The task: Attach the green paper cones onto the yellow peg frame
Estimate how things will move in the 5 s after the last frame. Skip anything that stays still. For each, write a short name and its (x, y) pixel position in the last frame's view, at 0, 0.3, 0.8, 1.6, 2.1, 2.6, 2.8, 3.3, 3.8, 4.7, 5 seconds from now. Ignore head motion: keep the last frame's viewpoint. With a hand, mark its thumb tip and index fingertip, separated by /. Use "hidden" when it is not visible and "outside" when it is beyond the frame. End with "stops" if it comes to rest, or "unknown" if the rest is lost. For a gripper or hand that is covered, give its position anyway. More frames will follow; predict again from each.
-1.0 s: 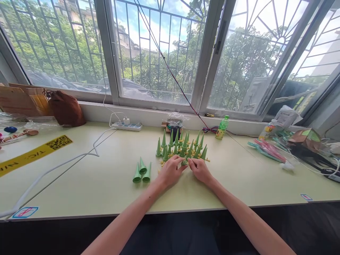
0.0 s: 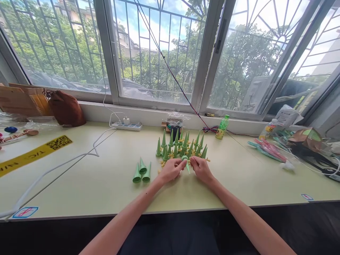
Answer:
left hand: (187, 161)/(184, 171) (189, 165)/(185, 168) (189, 166)/(185, 165) (181, 165)/(185, 168) (182, 158)/(182, 163) (190, 165)/(182, 172) (189, 167)/(179, 173) (187, 169)/(187, 168) (185, 165)/(188, 163) (188, 165)/(184, 173) (188, 166)/(182, 171)

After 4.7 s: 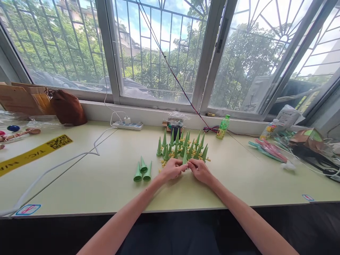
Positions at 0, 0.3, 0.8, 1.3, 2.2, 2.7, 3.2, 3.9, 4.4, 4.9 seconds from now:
left hand: (189, 165)/(184, 172) (188, 166)/(182, 171) (187, 165)/(187, 164) (188, 165)/(189, 165) (185, 174)/(188, 170) (183, 175)/(189, 170) (186, 166)/(185, 165) (184, 166)/(183, 163) (183, 168)/(179, 166) (187, 161)/(182, 157)
right hand: (188, 163)/(192, 170) (188, 162)/(192, 170) (188, 162)/(191, 170) (185, 164)/(193, 171) (184, 168)/(191, 173) (184, 169)/(190, 174) (186, 163)/(193, 170) (189, 162)/(186, 162) stops

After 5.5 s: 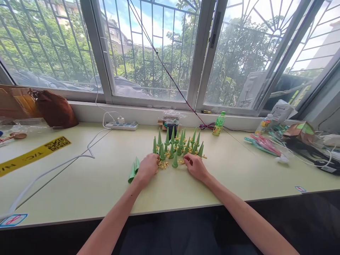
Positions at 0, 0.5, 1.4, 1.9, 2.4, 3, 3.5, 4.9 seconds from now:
left hand: (157, 162)/(159, 163) (156, 159)/(156, 163) (177, 163)/(180, 160) (179, 164)/(181, 165) (177, 160)/(175, 155) (178, 162)/(177, 161) (175, 160)/(174, 162) (176, 163)/(172, 167)

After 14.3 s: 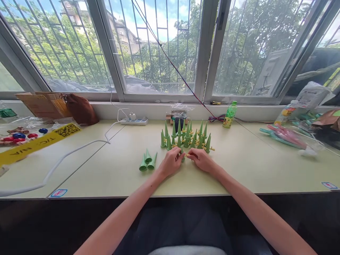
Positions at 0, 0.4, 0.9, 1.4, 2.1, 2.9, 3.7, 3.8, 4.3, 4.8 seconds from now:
green paper cone: (182, 155) (182, 156) (182, 156) (183, 156) (182, 154) (184, 146) stops
green paper cone: (148, 157) (148, 157) (148, 157) (148, 157) (148, 157) (148, 157) hidden hidden hidden (178, 140)
left hand: (184, 154)/(180, 159) (184, 154)/(180, 159) (184, 154)/(180, 159) (184, 155)/(180, 159) (183, 154)/(181, 158) (185, 146)/(184, 148) (170, 146)/(166, 151) (164, 151)/(160, 153) (155, 157)/(158, 154) (182, 139)/(183, 136)

